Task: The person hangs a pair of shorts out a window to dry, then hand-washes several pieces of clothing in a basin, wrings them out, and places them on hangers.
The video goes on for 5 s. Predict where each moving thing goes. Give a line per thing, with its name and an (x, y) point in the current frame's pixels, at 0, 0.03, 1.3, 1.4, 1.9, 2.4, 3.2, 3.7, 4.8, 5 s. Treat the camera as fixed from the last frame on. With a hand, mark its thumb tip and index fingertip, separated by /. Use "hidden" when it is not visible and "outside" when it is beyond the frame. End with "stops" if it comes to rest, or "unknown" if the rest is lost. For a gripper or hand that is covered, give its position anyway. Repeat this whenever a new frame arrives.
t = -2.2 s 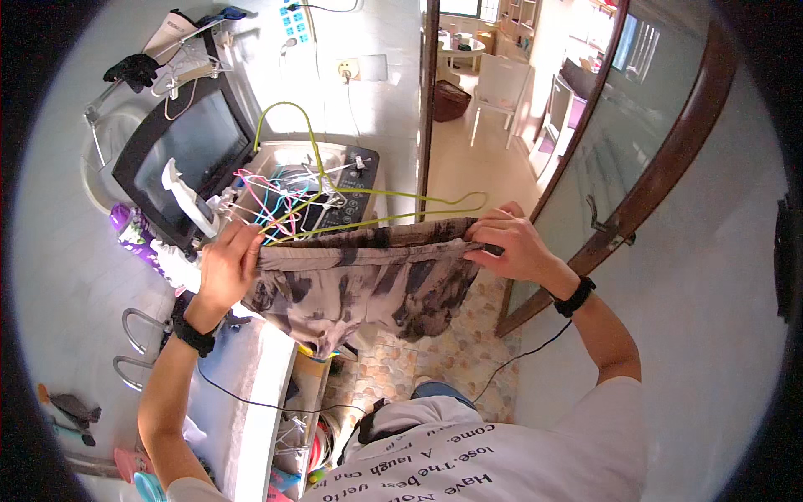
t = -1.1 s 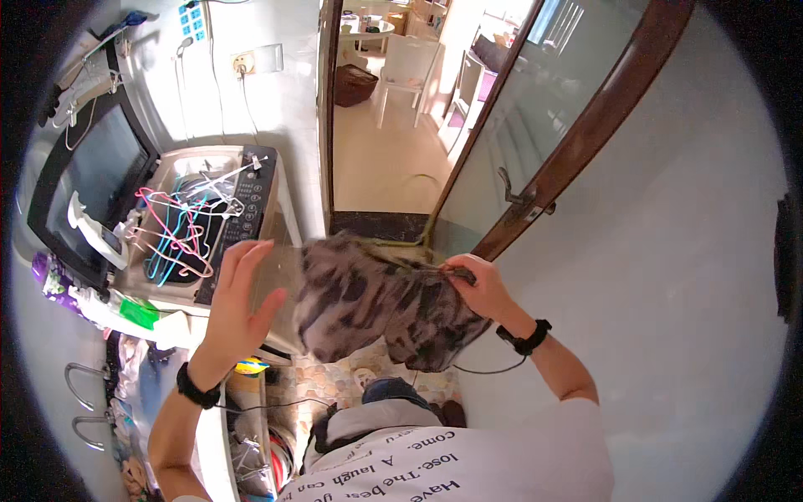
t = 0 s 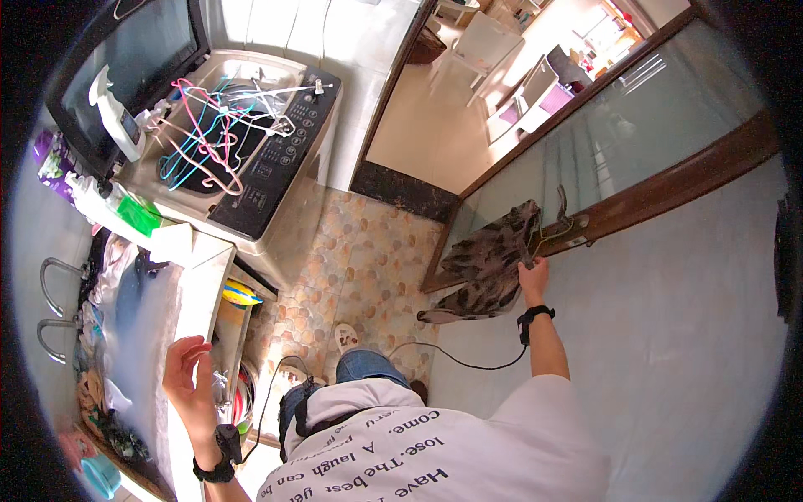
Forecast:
white T-shirt with pink print: (119, 255) (119, 255) (119, 255) (119, 255) (122, 270) (91, 284) (55, 262) (56, 297) (138, 324) (139, 331)
left hand: (205, 360)/(200, 342) (203, 362)/(196, 344) (124, 442)/(121, 437) (117, 437)/(113, 431) (87, 395)/(84, 387) (71, 352)/(66, 340) (77, 324)/(76, 322) unknown
right hand: (523, 264)/(535, 259) (522, 263)/(535, 258) (90, 291)/(87, 289) (99, 287)/(98, 282) (128, 307)/(130, 298) (75, 274)/(72, 272) unknown

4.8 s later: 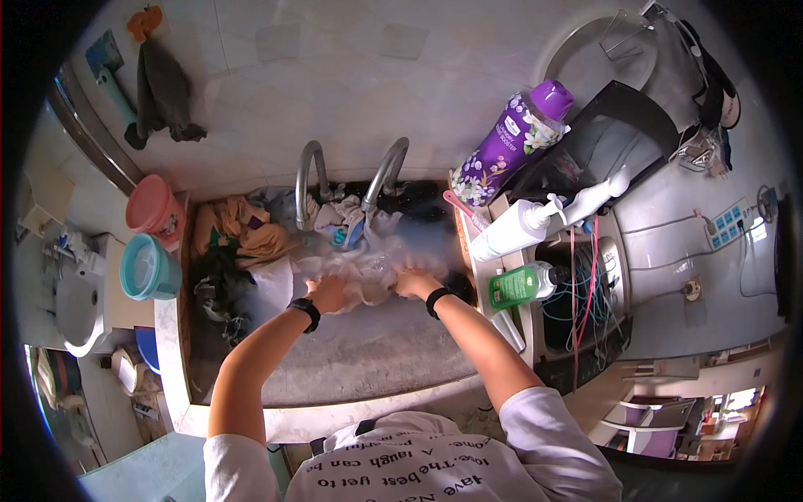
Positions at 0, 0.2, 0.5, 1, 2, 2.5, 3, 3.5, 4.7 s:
white T-shirt with pink print: (366, 274) (361, 281) (367, 275) (412, 275) (368, 276) (366, 277) (419, 317) (471, 318) (380, 286)
left hand: (349, 298)/(347, 276) (333, 287)/(326, 278) (294, 256)/(291, 255) (261, 153)/(275, 133) (340, 293)/(346, 282) (324, 271)/(327, 267) (377, 228)/(410, 176) (446, 159)/(453, 125) (332, 287)/(373, 310)
right hand: (393, 287)/(394, 260) (408, 276)/(400, 259) (450, 237)/(447, 234) (557, 171)/(542, 148) (395, 288)/(391, 263) (411, 264)/(406, 258) (438, 199)/(437, 180) (464, 296)/(481, 180) (423, 253)/(411, 236)

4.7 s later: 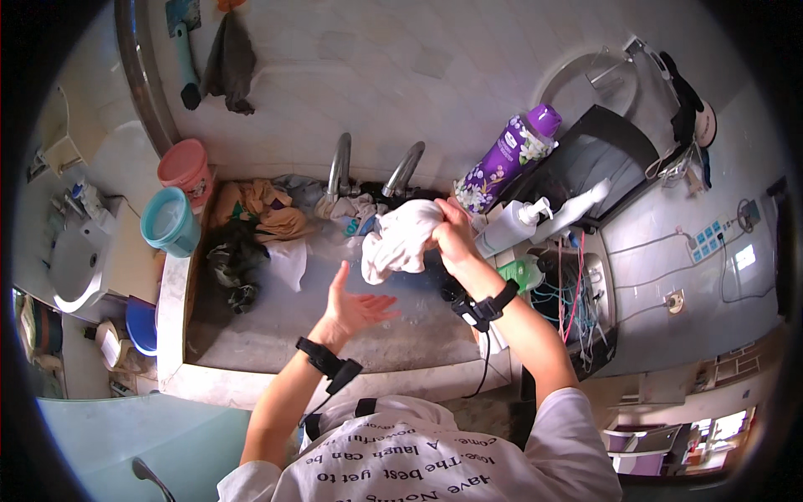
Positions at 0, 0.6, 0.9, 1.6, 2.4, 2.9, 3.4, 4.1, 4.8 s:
white T-shirt with pink print: (400, 238) (406, 306) (411, 270) (399, 271) (400, 288) (398, 284) (413, 265) (410, 285) (409, 274)
left hand: (344, 263)/(376, 296) (369, 268)/(379, 266) (365, 253)/(399, 262) (388, 268)/(404, 268) (410, 307)/(411, 295) (404, 316)/(389, 296) (397, 266)/(433, 279) (418, 306)/(410, 298) (410, 280)/(423, 287)
right hand: (431, 231)/(423, 215) (430, 313)/(418, 295) (442, 245)/(439, 240) (417, 246)/(392, 248) (399, 259)/(396, 263) (388, 268)/(390, 267) (463, 234)/(410, 225) (400, 262)/(403, 260) (428, 235)/(412, 234)

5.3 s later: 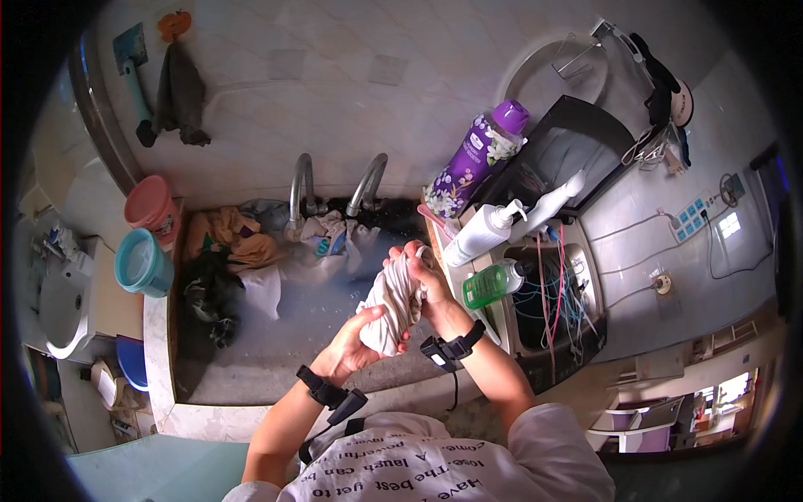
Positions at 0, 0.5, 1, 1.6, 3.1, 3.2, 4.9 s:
white T-shirt with pink print: (394, 301) (386, 288) (380, 304) (315, 306) (317, 313) (317, 313) (490, 290)
turquoise hanger: (546, 296) (546, 296) (546, 296) (546, 296) (541, 296) (540, 295) (572, 230)
left hand: (374, 304)/(405, 304) (398, 326)/(378, 300) (384, 321)/(386, 310) (301, 292)/(329, 301) (298, 310)/(321, 304) (301, 309)/(323, 304) (455, 319)/(437, 253)
right hand: (415, 264)/(412, 254) (379, 268)/(388, 263) (372, 271)/(376, 275) (520, 334)/(518, 324) (567, 290)/(558, 294) (567, 291)/(558, 294) (575, 267)/(577, 237)

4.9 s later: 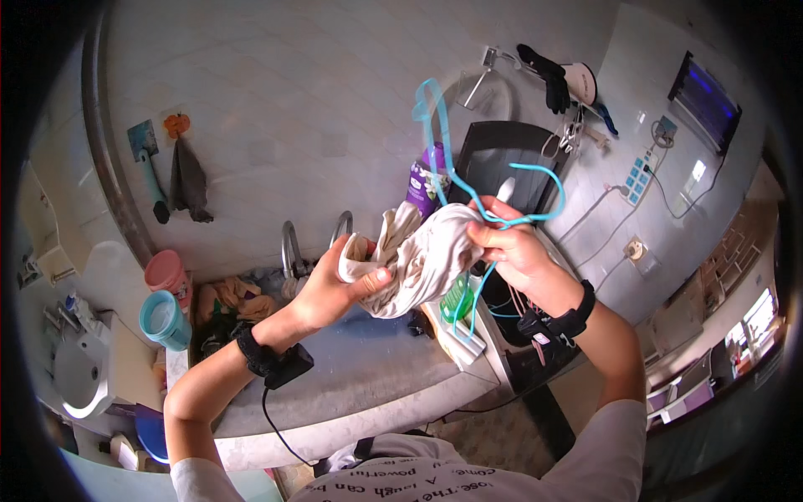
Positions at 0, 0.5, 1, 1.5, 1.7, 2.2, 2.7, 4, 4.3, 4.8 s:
white T-shirt with pink print: (414, 260) (392, 262) (428, 241) (439, 184) (441, 182) (452, 152) (404, 183) (439, 160) (429, 174) (415, 184)
turquoise hanger: (467, 207) (481, 193) (495, 169) (534, 98) (527, 72) outside (526, 7) (494, 228) (518, 154) (484, 86)
left hand: (390, 280)/(378, 250) (389, 246)/(388, 234) (403, 187)/(400, 189) (354, 124)/(345, 143) (376, 172)/(365, 152) (305, 199)/(324, 193) (279, 219)/(298, 189) outside outside (318, 117)/(304, 120)
right hand: (469, 226)/(468, 208) (475, 209)/(485, 198) (469, 181)/(477, 171) (521, 104)/(533, 106) (513, 75)/(513, 78) outside outside (455, 239)/(455, 221) (519, 166)/(518, 168) outside/(470, 1)

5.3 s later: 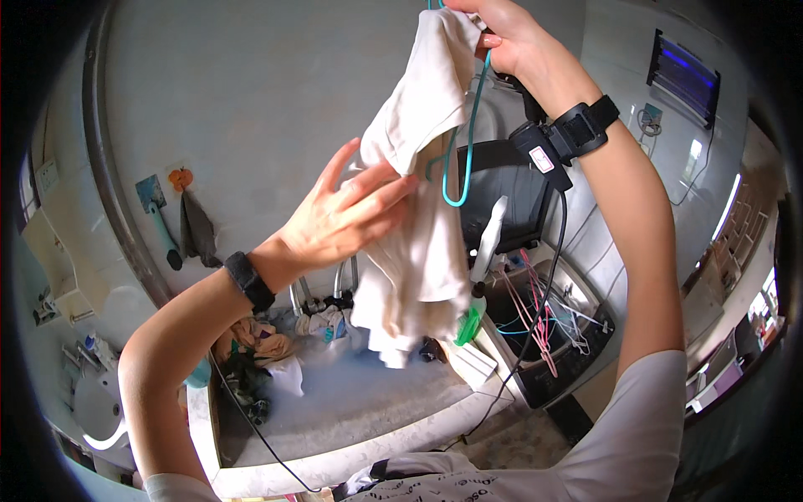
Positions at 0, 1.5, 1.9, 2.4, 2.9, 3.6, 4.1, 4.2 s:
white T-shirt with pink print: (417, 207) (341, 220) (372, 234) (362, 262) (362, 275) (352, 251) (346, 274) (345, 270)
turquoise hanger: (467, 107) (521, 198) (475, 215) (453, 250) (457, 212) (478, 145) (550, 135) (552, 114)
left hand: (375, 221)/(411, 211) (362, 78)/(335, 79) (369, 123)/(341, 113) (387, 143)/(363, 127) (407, 156)/(389, 163) (379, 133)/(363, 122) (374, 94)/(345, 95) (346, 68)/(314, 80)
right hand: (444, 6)/(441, 15) (540, 185)/(525, 206) (475, 203)/(474, 228) (434, 224)/(433, 248) (430, 192)/(423, 212) (482, 130)/(471, 130) (412, 275)/(401, 238) (416, 297)/(413, 279)

